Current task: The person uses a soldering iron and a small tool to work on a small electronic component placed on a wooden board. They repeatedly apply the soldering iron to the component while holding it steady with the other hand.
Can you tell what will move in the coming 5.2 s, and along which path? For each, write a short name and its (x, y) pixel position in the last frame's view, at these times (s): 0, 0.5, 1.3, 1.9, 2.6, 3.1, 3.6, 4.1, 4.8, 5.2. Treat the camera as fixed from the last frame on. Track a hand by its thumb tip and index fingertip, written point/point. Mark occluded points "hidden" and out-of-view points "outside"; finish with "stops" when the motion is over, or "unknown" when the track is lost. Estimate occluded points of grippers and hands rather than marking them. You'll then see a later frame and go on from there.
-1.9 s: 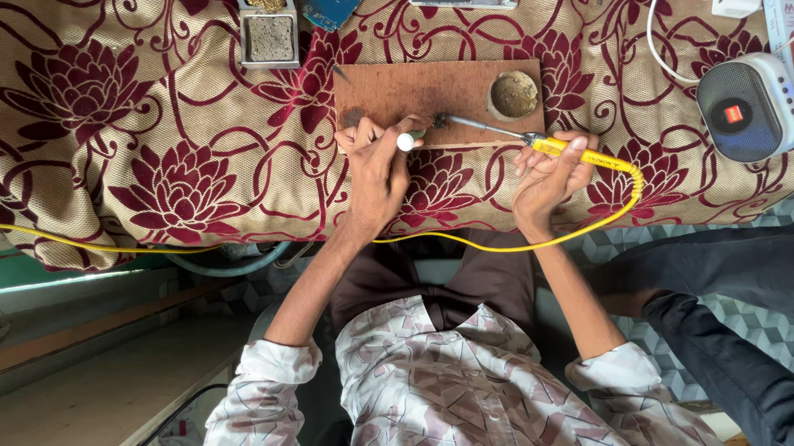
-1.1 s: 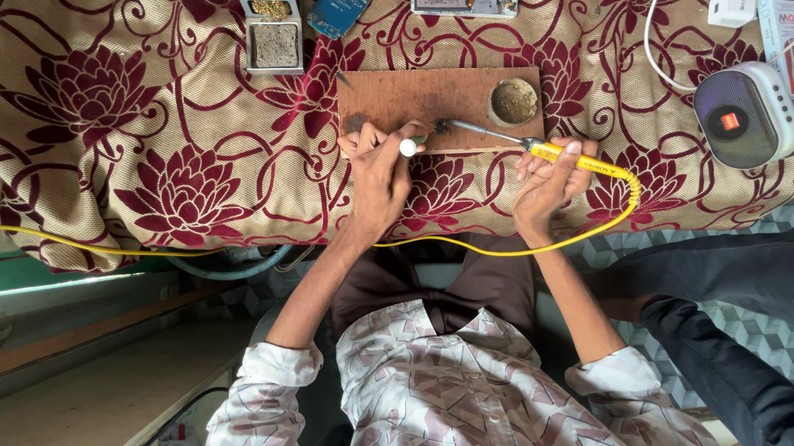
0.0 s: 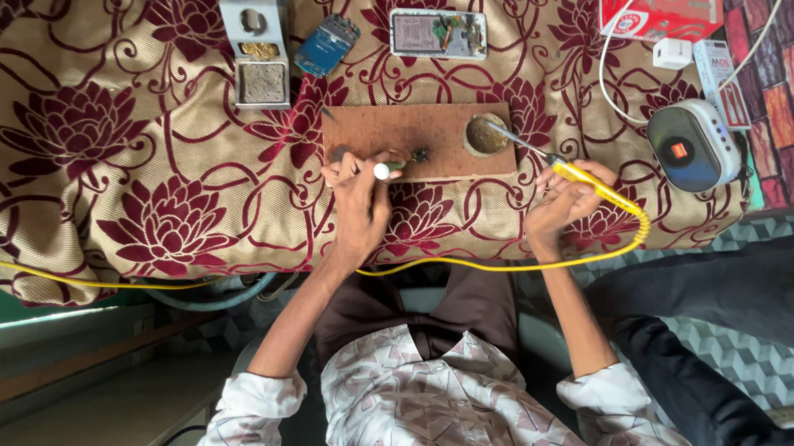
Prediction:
yellow soldering iron: (566, 170) (559, 165) (523, 173) stops
right hand: (587, 189)/(581, 167) (576, 180)/(569, 165) (551, 174)/(532, 169) (547, 176)/(529, 170) stops

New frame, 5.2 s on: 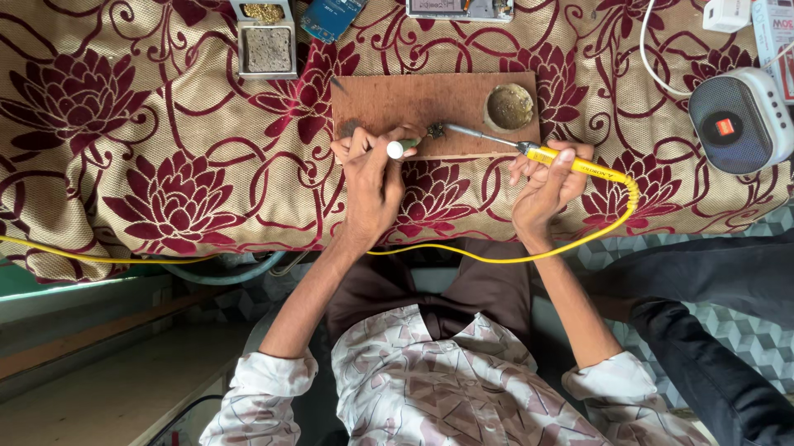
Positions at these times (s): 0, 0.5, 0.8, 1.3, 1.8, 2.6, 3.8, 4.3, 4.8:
yellow soldering iron: (541, 154) (539, 154) (543, 152) (543, 154) (623, 142) (611, 137) (591, 133) (641, 120) (539, 149)
green screwdriver with white cap: (404, 145) (404, 145) (404, 145) (401, 142) (391, 132) (362, 124) (355, 122) (357, 124) (382, 130)
left hand: (400, 153)/(412, 135) (401, 152)/(411, 134) (399, 152)/(409, 133) (398, 152)/(410, 134) (390, 141)/(399, 132) (371, 131)/(365, 126) (365, 130)/(365, 126) (367, 128)/(361, 122) (386, 136)/(387, 125)
right hand: (571, 154)/(553, 149) (570, 154)/(553, 150) (573, 154)/(555, 148) (578, 166)/(557, 149) (658, 160)/(640, 137) (630, 158)/(621, 132) (603, 123)/(592, 126) (695, 140)/(663, 111) (573, 156)/(547, 138)

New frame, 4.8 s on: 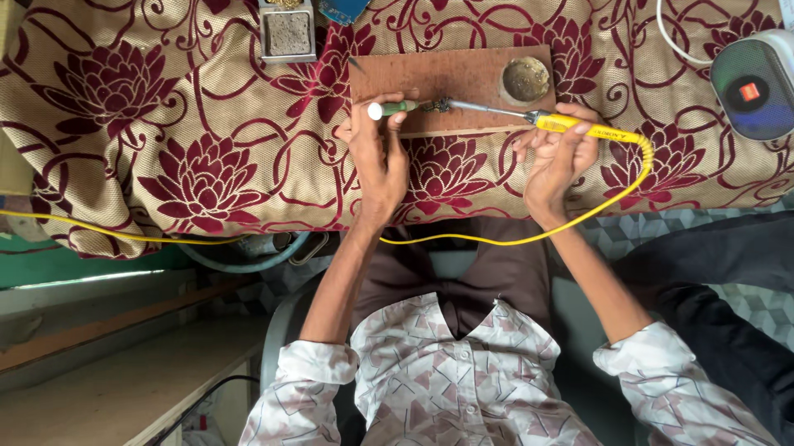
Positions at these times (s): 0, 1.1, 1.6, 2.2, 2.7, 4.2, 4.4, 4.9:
green screwdriver with white cap: (393, 108) (398, 114) (416, 124) stops
left hand: (397, 114)/(398, 102) (401, 119)/(405, 111) (409, 133)/(423, 118) (405, 133)/(422, 121) (406, 136)/(420, 124) (402, 136)/(416, 116) (403, 136)/(416, 112) (400, 143)/(414, 118)
right hand: (587, 125)/(560, 111) (577, 132)/(553, 118) (582, 136)/(556, 123) (576, 137)/(553, 124) (574, 138)/(552, 126) (572, 133)/(553, 121) (575, 134)/(553, 122) (569, 137)/(550, 122)

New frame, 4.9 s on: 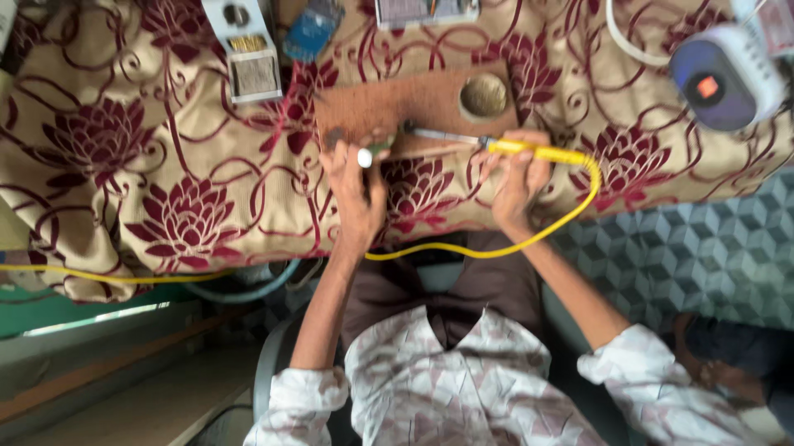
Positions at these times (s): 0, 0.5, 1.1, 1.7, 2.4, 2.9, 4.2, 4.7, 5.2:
yellow soldering iron: (502, 146) (499, 148) (572, 125) (565, 125) (532, 138) (511, 150) stops
green screwdriver with white cap: (377, 149) (372, 152) (369, 152) (362, 165) (358, 153) (371, 159) stops
left hand: (369, 168)/(378, 144) (367, 163)/(378, 149) (368, 158)/(372, 151) (366, 162)/(373, 157) (358, 166)/(362, 147) (370, 174)/(377, 150) stops
right hand: (527, 151)/(510, 138) (522, 154)/(507, 145) (611, 133)/(587, 114) (597, 131)/(576, 117) (563, 148)/(544, 132) (546, 148)/(522, 138) (537, 149)/(519, 148) (535, 142)/(517, 143) (531, 144)/(516, 144)

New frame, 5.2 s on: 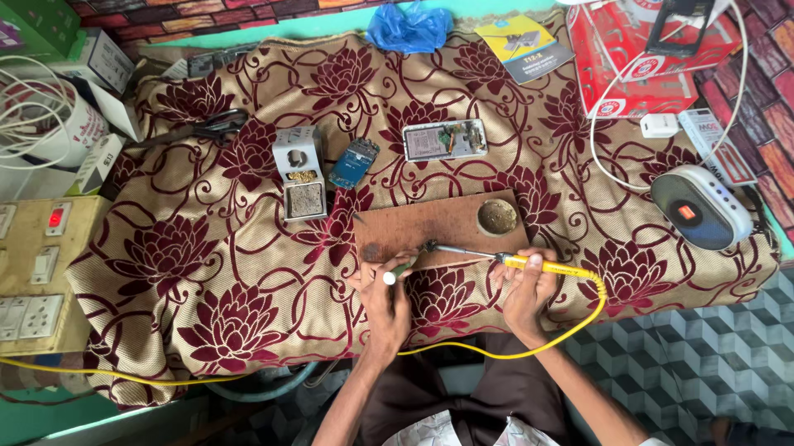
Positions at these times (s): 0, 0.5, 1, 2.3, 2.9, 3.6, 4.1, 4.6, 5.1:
yellow soldering iron: (516, 261) (516, 263) (516, 267) (516, 266) (517, 268) (519, 269) (542, 254) (566, 243) (557, 238)
right hand: (536, 258)/(522, 257) (541, 261)/(524, 258) (544, 264)/(524, 262) (546, 262)/(527, 260) (548, 264)/(528, 261) (547, 264)/(530, 263) (574, 258)/(551, 248) (598, 249)/(577, 238) (591, 239)/(569, 232)

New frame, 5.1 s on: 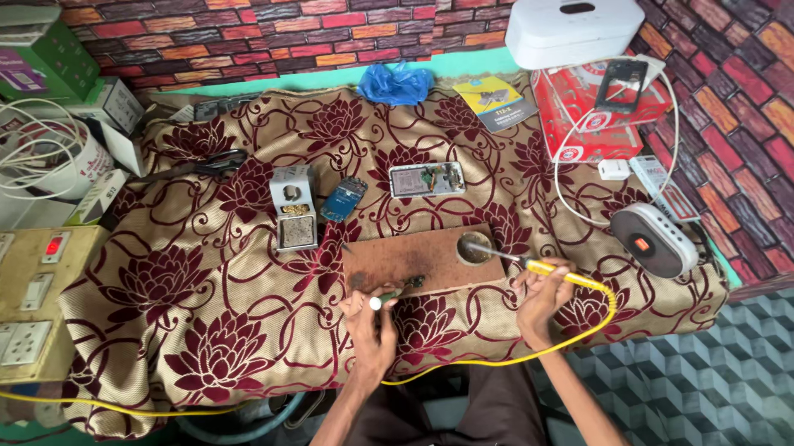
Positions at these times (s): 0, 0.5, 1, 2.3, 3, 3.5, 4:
yellow soldering iron: (537, 266) (500, 285) stops
right hand: (567, 267)/(548, 261) (523, 279)/(505, 279) (525, 283)/(510, 287) stops

